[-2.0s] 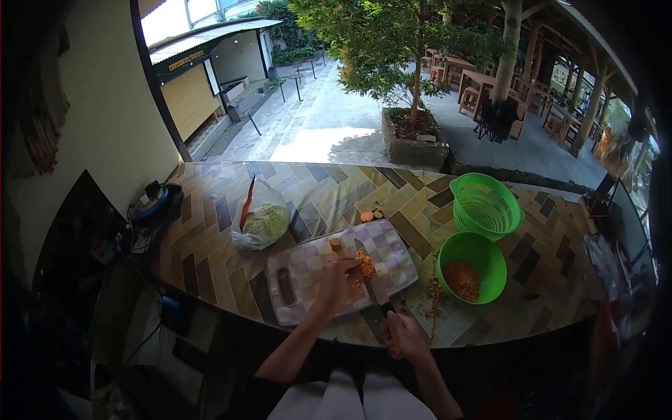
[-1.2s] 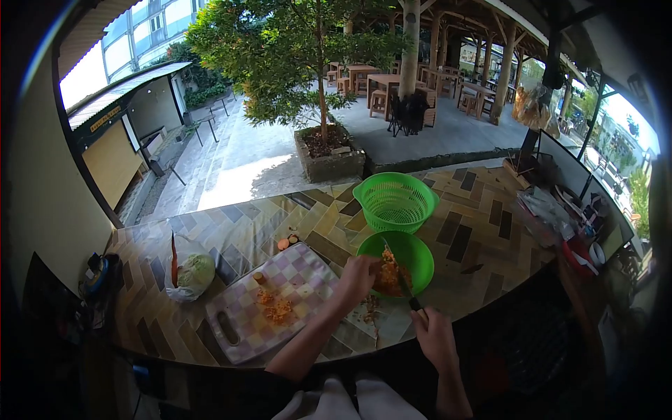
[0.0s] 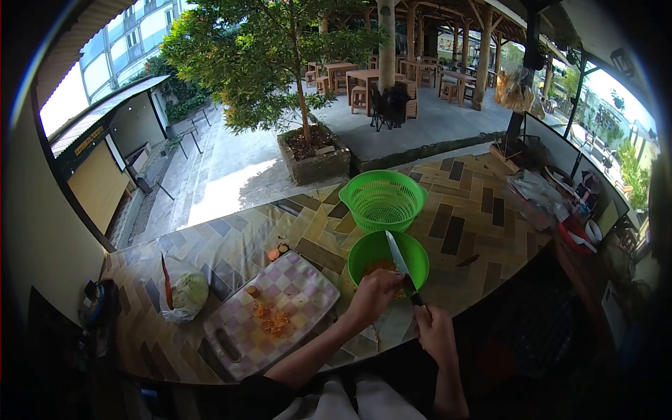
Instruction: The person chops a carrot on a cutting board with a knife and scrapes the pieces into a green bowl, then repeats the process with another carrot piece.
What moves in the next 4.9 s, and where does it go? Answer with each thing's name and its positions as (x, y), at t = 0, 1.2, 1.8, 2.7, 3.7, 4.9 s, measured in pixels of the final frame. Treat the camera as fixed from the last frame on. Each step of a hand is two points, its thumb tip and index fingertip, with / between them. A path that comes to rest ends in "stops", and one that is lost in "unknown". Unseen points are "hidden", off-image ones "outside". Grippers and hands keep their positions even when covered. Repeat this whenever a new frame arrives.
kitchen knife with black handle: (405, 275) (402, 270) (362, 286) (302, 304) (290, 330) (402, 270)
chopped carrot pieces: (274, 320) (274, 320) (274, 320) (274, 320) (276, 324) (389, 279)
left hand: (394, 289)/(400, 278) (389, 275)/(395, 264) (306, 279)/(303, 274) (241, 333)/(237, 326) (267, 328)/(262, 313) (376, 262)/(377, 246)
right hand: (415, 309)/(419, 324) (411, 312)/(410, 326) (384, 320)/(385, 334) (336, 317)/(344, 313) (311, 344)/(320, 356) (418, 311)/(424, 322)

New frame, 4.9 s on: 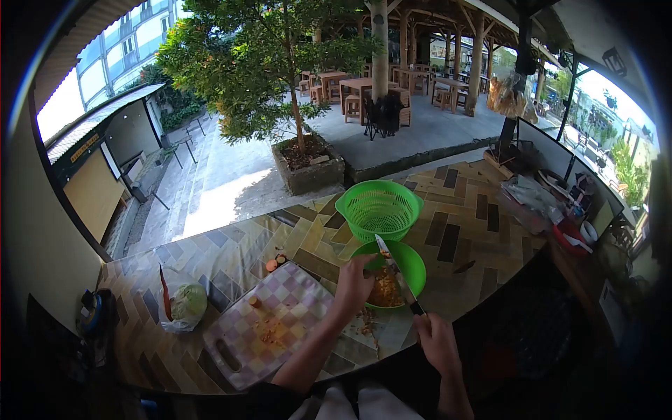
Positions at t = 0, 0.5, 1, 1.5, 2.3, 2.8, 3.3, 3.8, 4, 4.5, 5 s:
kitchen knife with black handle: (400, 278) (403, 278) (403, 281) (403, 283) (318, 320) (312, 323) (295, 335) (301, 315) (292, 319) (292, 329) (290, 345)
left hand: (373, 272)/(374, 255) (393, 285)/(395, 273) (378, 291)/(380, 279) (378, 287)/(382, 280) (253, 328)/(250, 317) (271, 335)/(267, 326) (275, 345)/(265, 336) (280, 345)/(262, 328) (275, 338)/(260, 326) (268, 346)/(261, 334) (269, 338)/(268, 330)
right hand: (417, 318)/(423, 329) (416, 315)/(423, 326) (417, 317)/(419, 328) (417, 321)/(419, 333) (345, 343)/(354, 346) (342, 339)/(353, 338) (325, 354)/(334, 353) (324, 337)/(333, 336) (318, 340)/(327, 340) (315, 349)/(327, 349) (308, 358)/(320, 363)

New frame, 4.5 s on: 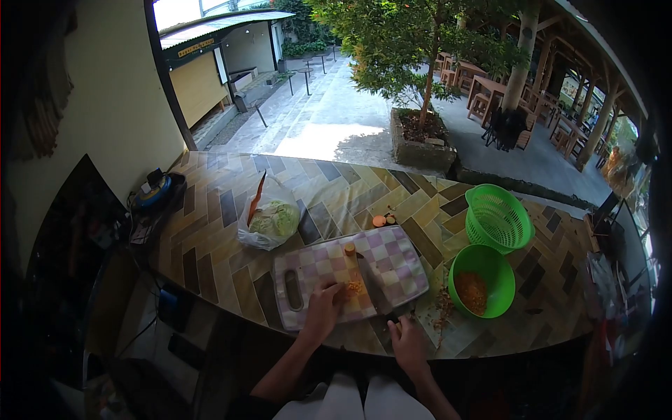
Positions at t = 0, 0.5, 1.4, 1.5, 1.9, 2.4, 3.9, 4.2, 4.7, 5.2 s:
kitchen knife with black handle: (377, 293) (366, 308) (496, 298) (499, 301) (504, 298) (468, 287) (386, 310) (377, 318) (382, 307) (366, 319)
left hand: (344, 299)/(343, 285) (349, 292)/(353, 284) (475, 273)/(490, 259) (484, 277)/(497, 259) (479, 302)/(489, 292) (430, 295)/(435, 288) (338, 286)/(341, 278) (330, 286)/(335, 278) (324, 281)/(327, 275) (322, 269)/(320, 272)
right hand: (390, 323)/(398, 327) (378, 328)/(383, 338) (495, 338)/(496, 340) (496, 340)/(497, 344) (499, 337)/(497, 345) (478, 332)/(476, 330) (417, 337)/(417, 324) (415, 343)/(413, 331) (417, 333)/(415, 319) (402, 333)/(393, 320)

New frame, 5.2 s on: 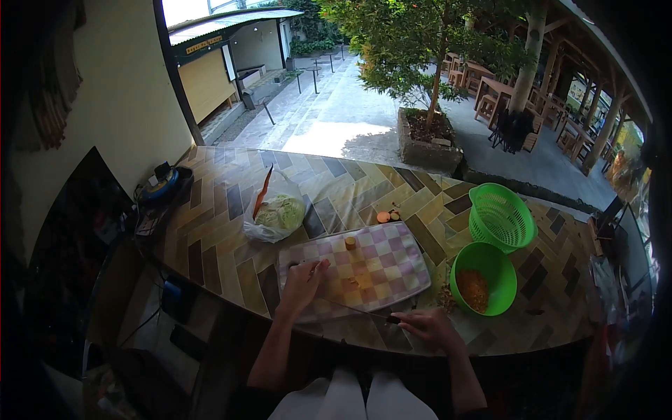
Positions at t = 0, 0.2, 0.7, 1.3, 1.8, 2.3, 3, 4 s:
kitchen knife with black handle: (368, 313) (360, 312) (359, 300) (371, 285) (381, 289) (377, 292) (492, 288) (412, 320)
left hand: (325, 262)/(323, 265) (322, 261)/(322, 262) (318, 265)/(318, 267) (323, 264)/(322, 262) (351, 287)/(355, 281) (356, 286)/(360, 280) (475, 276)/(479, 272) (351, 285)/(351, 276)
right hand: (403, 328)/(394, 315) (403, 318)/(390, 307) (404, 306)/(393, 296) (412, 305)/(407, 292) (407, 315)/(407, 309) (404, 316)/(403, 310) (502, 330)/(504, 326) (446, 343)/(445, 336)

